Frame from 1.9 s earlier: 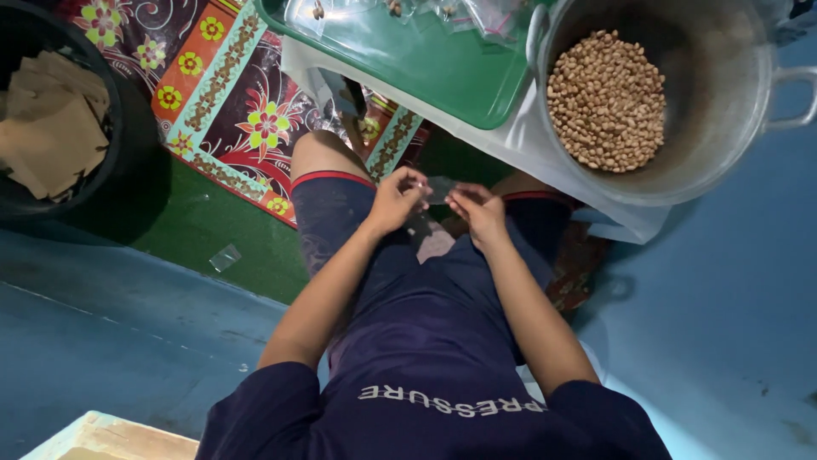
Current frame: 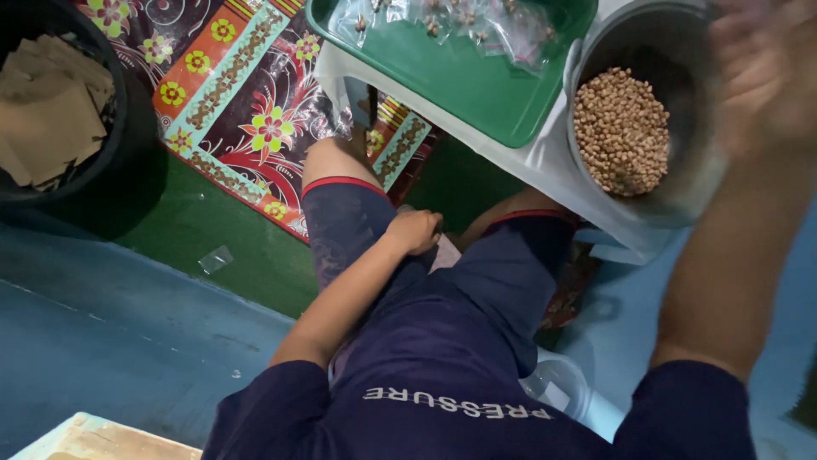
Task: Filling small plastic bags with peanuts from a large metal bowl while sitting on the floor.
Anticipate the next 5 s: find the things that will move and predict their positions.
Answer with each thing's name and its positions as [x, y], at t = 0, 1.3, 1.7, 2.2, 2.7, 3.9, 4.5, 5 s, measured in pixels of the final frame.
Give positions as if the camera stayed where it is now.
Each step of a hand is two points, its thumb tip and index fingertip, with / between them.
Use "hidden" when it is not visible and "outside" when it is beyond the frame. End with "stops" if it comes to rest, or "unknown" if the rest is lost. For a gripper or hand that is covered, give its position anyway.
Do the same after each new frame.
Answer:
small clear plastic bag: hidden [487, 61] [478, 78] [454, 208] [449, 197] [444, 210] [444, 205] [440, 214]
left hand: [437, 236]/[436, 225] [434, 236]/[431, 227] [439, 236]/[433, 230] [441, 199]/[449, 196] [440, 203]/[436, 199] [444, 207]/[441, 205] [449, 218]/[445, 211] [441, 213]/[437, 214]
right hand: [753, 25]/[744, 3] [481, 66]/[483, 69] [489, 85]/[495, 91] [460, 203]/[471, 209] [462, 207]/[475, 194] [444, 212]/[458, 201] [443, 209]/[445, 205] [440, 215]/[444, 213]

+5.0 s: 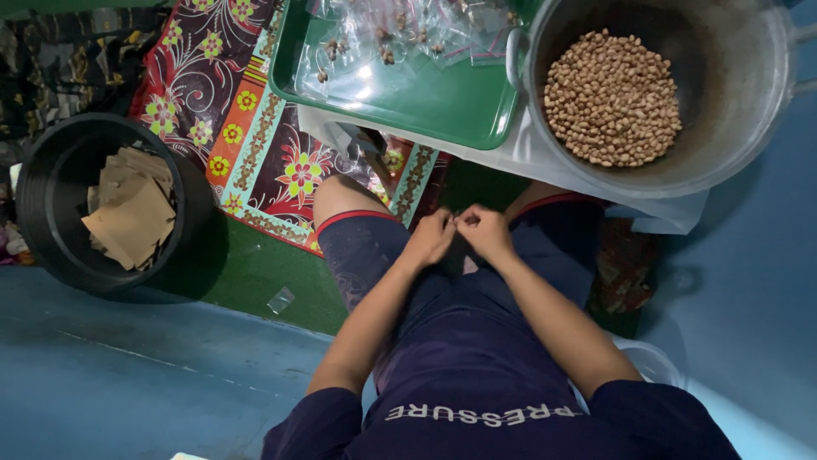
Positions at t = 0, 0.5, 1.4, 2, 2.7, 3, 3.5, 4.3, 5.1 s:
small clear plastic bag: [456, 221] [453, 217] [460, 214] [460, 208] [461, 205] [462, 204] [464, 206] [467, 200] [638, 90]
left hand: [455, 220]/[454, 222] [446, 217]/[447, 220] [448, 211]/[447, 202] [446, 207]/[444, 199] [448, 211]/[443, 198] [452, 213]/[445, 199] [460, 221]/[452, 201] [436, 205]/[435, 197] [436, 209]/[439, 204]
right hand: [457, 222]/[462, 219] [458, 223]/[461, 221] [467, 196]/[467, 198] [473, 200]/[477, 198] [471, 202]/[477, 196] [474, 199]/[479, 195] [478, 198]/[481, 193] [487, 197]/[487, 193] [674, 81]/[688, 67]

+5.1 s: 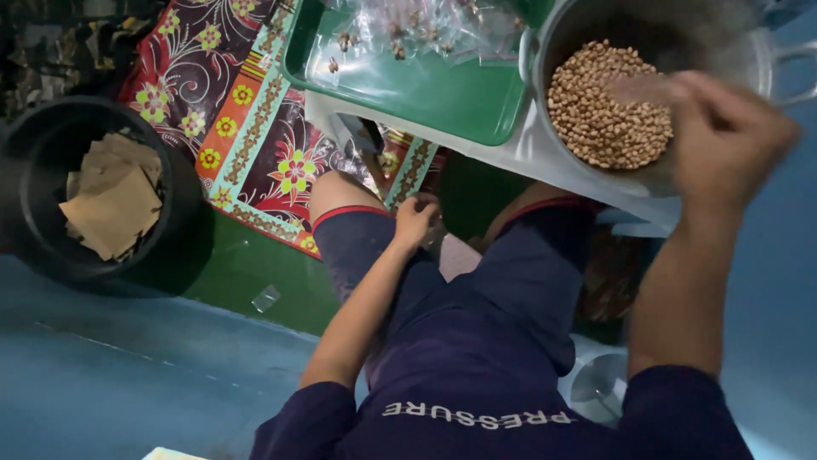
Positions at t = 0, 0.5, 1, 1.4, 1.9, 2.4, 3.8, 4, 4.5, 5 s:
small clear plastic bag: [641, 89] outside hidden hidden hidden hidden hidden hidden hidden hidden
small clear plastic bag: hidden hidden hidden hidden hidden [468, 55] [455, 199] [460, 195] stops
left hand: [434, 206]/[437, 201] [439, 203]/[442, 199] [438, 198]/[439, 197] [441, 201]/[444, 198] [438, 202]/[439, 199] [440, 202]/[442, 198] [450, 204]/[443, 199] stops
right hand: [675, 82]/[688, 70] outside outside [462, 94]/[452, 58] [456, 77]/[471, 35] [463, 74]/[465, 76] [467, 206]/[471, 195] [471, 201]/[477, 192] [473, 199]/[477, 191] [477, 195]/[480, 189]

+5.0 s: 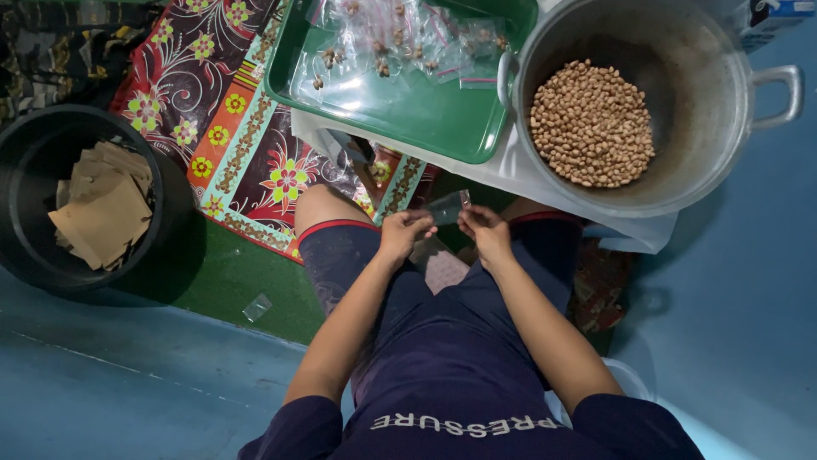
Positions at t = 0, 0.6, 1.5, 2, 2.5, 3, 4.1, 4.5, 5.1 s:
small clear plastic bag: [446, 208] [446, 210] [445, 229] [445, 227] [442, 221] [443, 231] stops
left hand: [431, 219]/[429, 212] [436, 224]/[432, 217] [445, 233]/[442, 227] [440, 232]/[437, 229] [444, 233]/[439, 229] [442, 227]/[438, 227] [438, 231]/[437, 235] [434, 233]/[431, 237] [435, 234]/[436, 229]
right hand: [462, 212]/[465, 206] [463, 211]/[466, 204] [452, 229]/[445, 218] [452, 227]/[458, 209] [440, 227]/[443, 221] [447, 228]/[448, 221] [442, 235]/[448, 237] stops

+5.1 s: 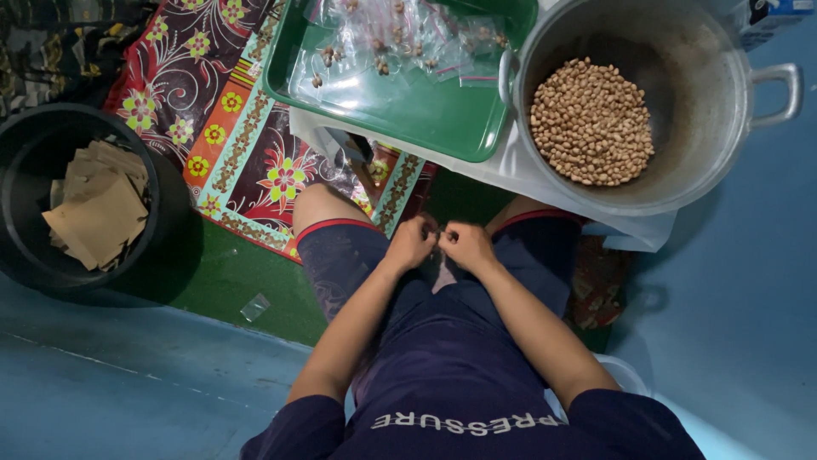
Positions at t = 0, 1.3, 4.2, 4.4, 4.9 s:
left hand: [434, 232]/[435, 227] [427, 219]/[424, 208] outside outside outside
right hand: [439, 238]/[449, 241] [455, 210]/[458, 207] unknown

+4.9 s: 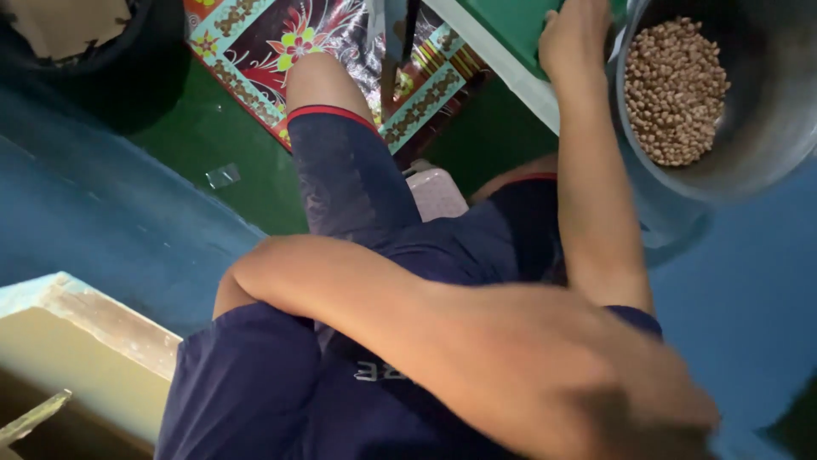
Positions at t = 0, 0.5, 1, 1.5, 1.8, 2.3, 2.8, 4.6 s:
small clear plastic bag: hidden outside [499, 109] [489, 196] [505, 158] [509, 134] [481, 126] hidden
left hand: outside/[583, 436] [437, 405]/[467, 389] [452, 338]/[468, 317] [493, 201]/[493, 199] [490, 160]/[490, 157] [501, 160]/[497, 157] [476, 143]/[473, 141] [484, 104]/[486, 94]
right hand: [550, 7]/outside [559, 7]/[551, 3] [516, 115]/[525, 106] [487, 205]/[502, 194] [509, 155]/[524, 159] [503, 155]/[505, 151] [489, 151]/[505, 123] unknown

